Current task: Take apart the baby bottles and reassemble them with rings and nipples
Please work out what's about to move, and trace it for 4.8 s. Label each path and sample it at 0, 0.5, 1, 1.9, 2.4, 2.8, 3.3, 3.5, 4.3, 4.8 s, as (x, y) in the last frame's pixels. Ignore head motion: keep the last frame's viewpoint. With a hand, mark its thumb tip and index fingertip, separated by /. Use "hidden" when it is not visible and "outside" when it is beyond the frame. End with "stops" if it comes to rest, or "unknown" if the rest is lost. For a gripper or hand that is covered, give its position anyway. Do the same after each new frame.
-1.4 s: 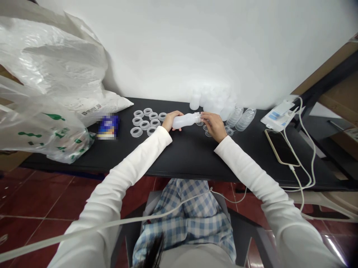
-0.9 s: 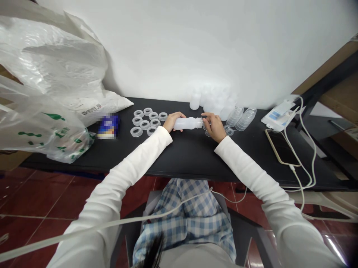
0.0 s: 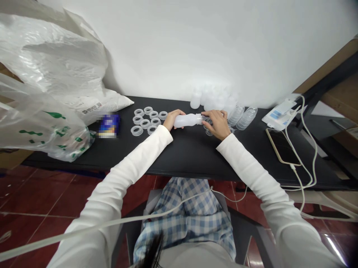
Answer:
frosted baby bottle: (185, 121) (187, 121) (191, 120) (189, 116) (189, 117) (190, 122) (193, 124) (196, 122) (191, 112) (164, 100)
screw ring with nipple: (200, 119) (200, 123) (204, 121) (203, 115) (203, 116) (203, 121) (205, 123) (208, 120) (203, 112) (162, 88)
clear dome cap: hidden hidden hidden (241, 106) (216, 116) (208, 120) (209, 122) (212, 119) (208, 112) (160, 83)
left hand: (181, 111)/(185, 116) (186, 116)/(187, 115) (190, 125)/(194, 115) (191, 123)/(189, 110) (192, 124)/(191, 110) (195, 127)/(194, 117) (198, 129)/(198, 116) (197, 129)/(199, 116) (189, 115)/(189, 104) (167, 100)/(160, 93)
right hand: (201, 121)/(201, 116) (197, 127)/(199, 119) (202, 123)/(201, 118) (237, 98)/(241, 97) (213, 110)/(213, 112) (212, 114)/(208, 117) (215, 113)/(208, 118) (216, 108)/(209, 115) (207, 112)/(208, 110) (192, 128)/(192, 129)

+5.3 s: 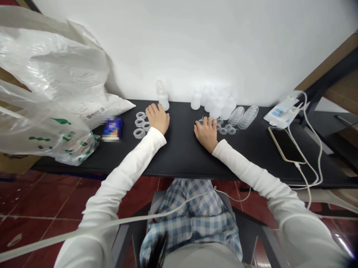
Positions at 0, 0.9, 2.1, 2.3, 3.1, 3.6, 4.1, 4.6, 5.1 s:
translucent screw ring: (172, 116) (185, 115) (195, 118) (196, 118) (194, 120) (193, 119) (193, 119) stops
clear silicone nipple: (201, 121) (197, 118) (197, 120) (197, 121) (195, 123) (193, 121) (193, 121) (193, 122) (194, 124)
left hand: (169, 113)/(163, 105) (183, 108)/(183, 114) (195, 117)/(193, 115) (196, 119)/(195, 115) (198, 119)/(194, 120) (195, 119)/(190, 116) (195, 121)/(190, 119) (196, 119)/(191, 120) (197, 119)/(192, 122)
right hand: (195, 126)/(197, 123) (200, 120)/(195, 119) (196, 119)/(196, 114) (197, 118)/(195, 118) (193, 119)/(196, 123) (194, 118)/(194, 118) (193, 119)/(195, 119) (193, 119)/(197, 120) (193, 119)/(198, 123)

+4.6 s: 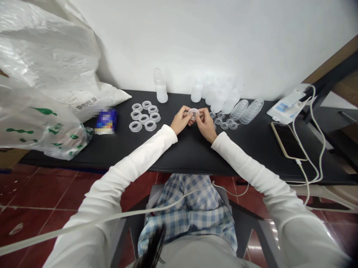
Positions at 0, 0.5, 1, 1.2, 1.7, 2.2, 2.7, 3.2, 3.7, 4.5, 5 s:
right hand: (194, 112)/(197, 114) (194, 112)/(198, 117) (193, 112)/(197, 117) (193, 112)/(197, 116) (193, 113)/(196, 117) (193, 112)/(197, 115) (192, 112)/(196, 113) (192, 113)/(196, 114) (192, 114)/(197, 114) (194, 113)/(198, 116) (200, 109)/(196, 107)

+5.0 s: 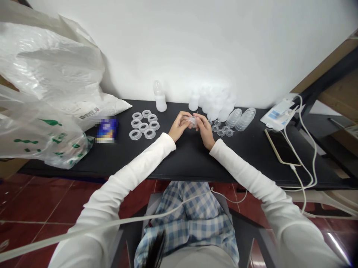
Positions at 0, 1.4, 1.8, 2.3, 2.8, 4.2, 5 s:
translucent screw ring: (192, 121) (197, 117) (201, 115) (195, 120) (195, 120) (200, 123) (203, 119)
clear silicone nipple: (193, 121) (201, 117) (205, 115) (200, 120) (200, 120) (205, 124) (208, 119)
frosted baby bottle: (194, 101) (185, 118) (185, 115) (181, 120) (181, 119) (186, 122) (188, 120)
left hand: (192, 120)/(189, 117) (181, 124)/(183, 113) (185, 121)/(181, 107) (173, 108)/(177, 116) (175, 109)/(177, 116) (183, 121)/(182, 115) (186, 123)/(184, 115)
right hand: (197, 118)/(194, 115) (201, 119)/(199, 116) (205, 118)/(202, 114) (198, 124)/(196, 118) (195, 125)/(196, 116) (199, 127)/(197, 120) (212, 114)/(206, 116)

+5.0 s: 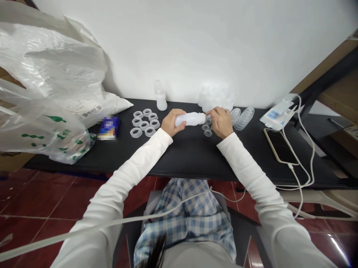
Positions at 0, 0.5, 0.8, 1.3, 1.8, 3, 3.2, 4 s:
translucent screw ring: (202, 118) (195, 113) (195, 115) (197, 120) (199, 124) (175, 98) (172, 94) (169, 90)
clear silicone nipple: (208, 118) (200, 112) (201, 114) (202, 120) (203, 124) (175, 92) (171, 88) (168, 84)
frosted baby bottle: (187, 119) (180, 115) (181, 117) (183, 119) (186, 124) (175, 109) (172, 104) (169, 101)
clear dome cap: (235, 113) (236, 110) (235, 109) (207, 119) (205, 124) (175, 93) (171, 89) (168, 84)
left hand: (186, 122)/(184, 114) (174, 110)/(175, 110) (173, 109)/(176, 112) (175, 109)/(179, 115) (181, 110)/(181, 122) (179, 113)/(172, 108) (175, 109)/(169, 104) (173, 116)/(174, 111)
right hand: (211, 113)/(206, 115) (233, 105)/(233, 105) (230, 101)/(229, 101) (205, 115)/(204, 115) (204, 121)/(200, 120) (198, 122)/(201, 124) (200, 124)/(203, 125) (206, 124)/(201, 124)

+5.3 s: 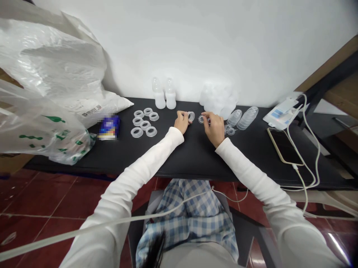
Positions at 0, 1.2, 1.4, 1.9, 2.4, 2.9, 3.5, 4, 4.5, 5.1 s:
translucent screw ring: (191, 117) (199, 120) stops
left hand: (187, 112)/(186, 115) (198, 114)/(197, 118) (201, 117)/(198, 117) (200, 119)/(199, 118) (201, 118)/(198, 118) (200, 119)/(197, 119) (203, 122)/(199, 117) (200, 122)/(197, 117) (201, 121)/(196, 118) (200, 118)/(197, 118)

